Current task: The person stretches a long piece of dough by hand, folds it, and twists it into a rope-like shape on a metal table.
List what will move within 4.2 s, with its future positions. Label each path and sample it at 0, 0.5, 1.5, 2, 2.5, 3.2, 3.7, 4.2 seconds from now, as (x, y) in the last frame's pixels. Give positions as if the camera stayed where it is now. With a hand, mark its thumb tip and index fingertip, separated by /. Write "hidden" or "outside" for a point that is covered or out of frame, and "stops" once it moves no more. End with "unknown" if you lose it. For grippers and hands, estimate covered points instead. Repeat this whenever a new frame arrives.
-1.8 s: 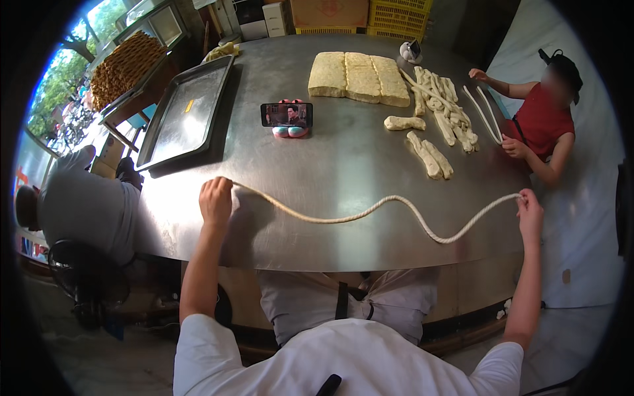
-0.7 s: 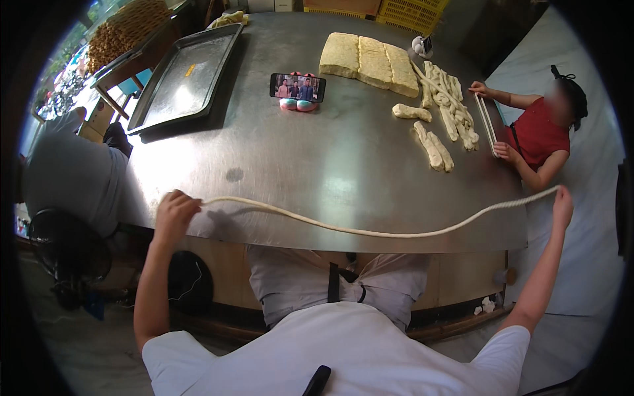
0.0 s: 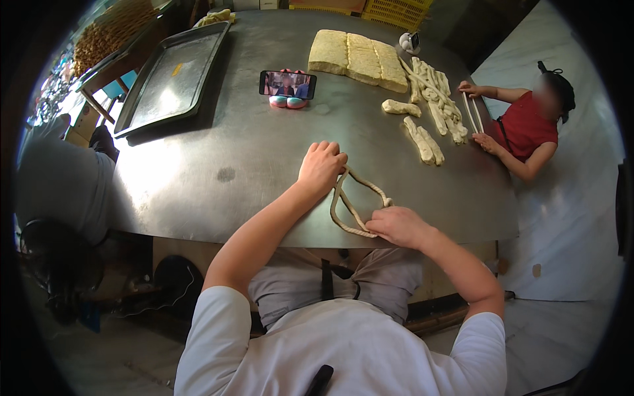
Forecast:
first twisted dough rope: (355, 203) (290, 211) (318, 154) (313, 178) (314, 178) (318, 188) (348, 176) (367, 172)
left hand: (342, 165)/(340, 163) (216, 179)/(216, 171) (248, 168)/(251, 161) (254, 180)/(256, 171) (316, 180)/(301, 144) (321, 193)/(319, 158) (352, 186)/(343, 167) (363, 183)/(355, 167)
right hand: (375, 232)/(373, 230) (370, 226)/(373, 219) (385, 183)/(391, 169) (378, 183)/(383, 171) (325, 187)/(331, 163) (341, 189)/(338, 182) (366, 178)/(365, 175) (375, 175)/(374, 168)

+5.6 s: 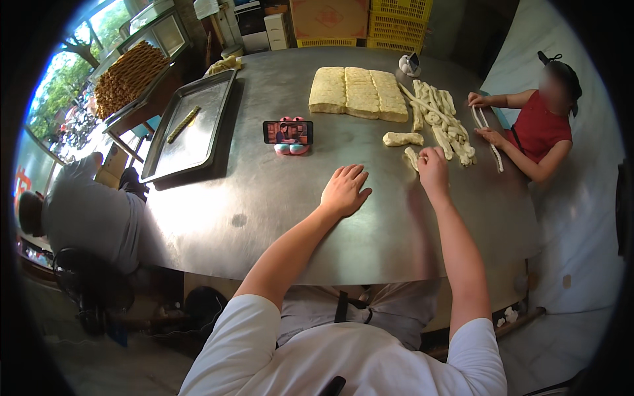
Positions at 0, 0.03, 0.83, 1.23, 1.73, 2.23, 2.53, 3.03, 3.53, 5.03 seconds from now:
second dough strip: (420, 166) (420, 165) (350, 250) (355, 254) (351, 246) (349, 237) (351, 234) (339, 255) (340, 222) (330, 221)
left hand: (368, 191)/(364, 174) (368, 190)/(364, 173) (344, 263)/(345, 241) (336, 264)/(338, 247) (314, 251)/(319, 235) (341, 223)/(335, 201) (325, 226)/(317, 202) (281, 249)/(270, 224) (276, 204)/(259, 183) (247, 213)/(234, 194)
right hand: (420, 158)/(421, 156) (419, 153)/(420, 151) (361, 255)/(362, 237) (378, 261)/(377, 246) (381, 254)/(384, 236) (359, 231)/(368, 204) (381, 228)/(389, 203) (399, 260)/(404, 234) (406, 225)/(415, 201) (414, 220)/(420, 198)

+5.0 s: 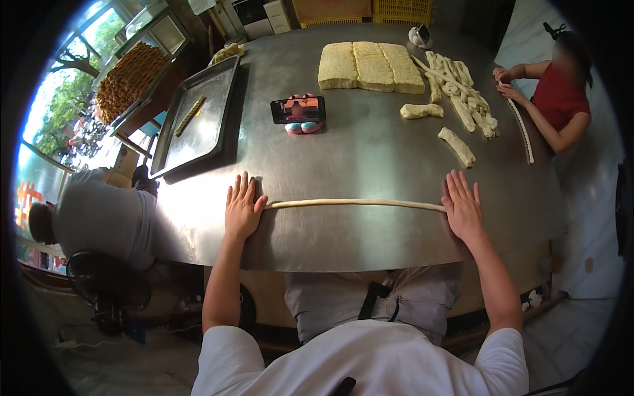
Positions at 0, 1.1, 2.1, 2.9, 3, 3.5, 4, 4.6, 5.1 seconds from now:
second dough strip: (355, 201) (364, 243) (357, 219) (361, 214) (368, 214) (374, 213) (368, 196) (377, 222) (373, 190)
left hand: (264, 196)/(250, 177) (273, 235)/(272, 243) (312, 215)/(305, 204) (288, 209)/(283, 206) (307, 209)/(294, 202) (312, 218)/(307, 204) (322, 190)/(307, 166) (336, 230)/(323, 195) (340, 189)/(319, 163)
right hand: (444, 199)/(450, 175) (459, 233)/(459, 236) (395, 200)/(393, 190) (435, 207)/(432, 196) (435, 209)/(432, 195) (446, 199)/(445, 193) (425, 187)/(427, 185) (439, 225)/(439, 220) (431, 188)/(433, 189)

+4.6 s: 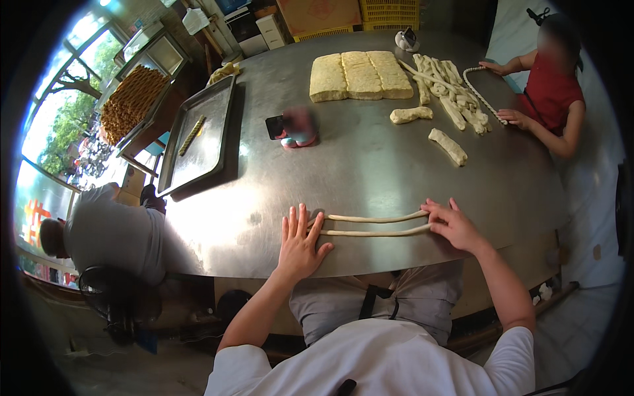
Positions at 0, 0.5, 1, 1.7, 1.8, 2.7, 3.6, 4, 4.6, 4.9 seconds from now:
second dough strip: (369, 227) (362, 196) (362, 198) (358, 193) (368, 209) (368, 209) (346, 196) (351, 200) (355, 210) (354, 223)
left hand: (330, 238)/(315, 206) (332, 199)/(310, 176) (344, 208)/(332, 178) (350, 181)/(330, 155) (360, 226)/(355, 192) (375, 220)/(362, 187) (371, 189)/(355, 161) (380, 201)/(366, 170) (389, 214)/(370, 185) (391, 248)/(384, 210)
right hand: (430, 223)/(429, 219) (418, 188)/(421, 189) (411, 206)/(413, 205) (409, 182)/(409, 178) (426, 218)/(424, 211) (430, 200)/(430, 199) (402, 184)/(405, 183) (404, 190)/(406, 186) (417, 195)/(417, 192) (424, 208)/(425, 204)

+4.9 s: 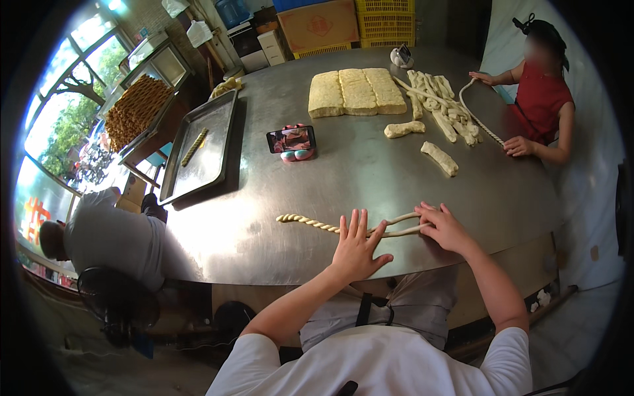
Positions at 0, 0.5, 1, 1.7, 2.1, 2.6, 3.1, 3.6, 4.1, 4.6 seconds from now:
second dough strip: (354, 232) (349, 210) (355, 217) (353, 211) (357, 218) (355, 213) (357, 214) (354, 210) (362, 211) (358, 207)
left hand: (389, 256)/(382, 220) (393, 199)/(372, 172) (405, 238)/(400, 202) (411, 222)/(399, 186) (417, 247)/(409, 207) (424, 215)/(407, 180) (427, 250)/(424, 210) (432, 217)/(420, 180) (440, 257)/(437, 216) (444, 224)/(435, 188)
right hand: (421, 217)/(422, 213) (414, 197)/(417, 195) (414, 215)/(416, 212) (411, 206)/(414, 203) (421, 223)/(423, 219) (420, 202)/(422, 197) (427, 223)/(427, 220) (427, 208)/(432, 205) (438, 231)/(442, 228) (438, 208)/(441, 203)

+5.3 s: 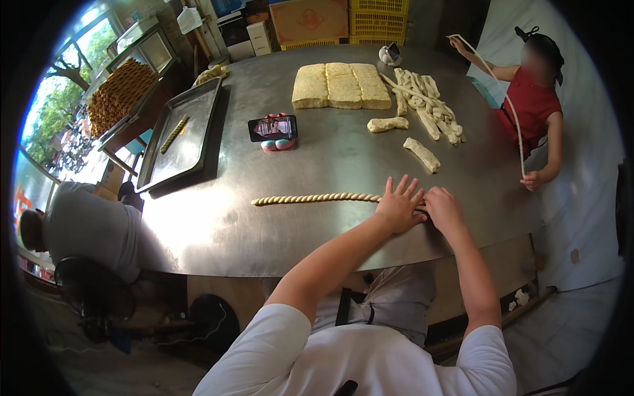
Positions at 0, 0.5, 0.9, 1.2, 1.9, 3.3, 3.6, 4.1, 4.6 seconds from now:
second dough strip: (342, 196) (338, 209) (329, 229) (328, 233) (351, 245) (352, 191) (346, 220) (359, 207) (370, 192)
left hand: (426, 221)/(419, 188) (267, 205)/(265, 195) (240, 204)/(237, 200) (250, 240)/(246, 233) (289, 250)/(286, 238) (244, 221)/(235, 208) (240, 228)/(241, 227) (338, 210)/(336, 200) (281, 210)/(284, 206)
right hand: (428, 208)/(427, 205) (415, 239)/(414, 233) (420, 224)/(429, 202) (412, 217)/(406, 208) (421, 269)/(420, 267) (448, 201)/(455, 187) (435, 210)/(431, 205) (422, 219)/(427, 217) (454, 209)/(455, 211)

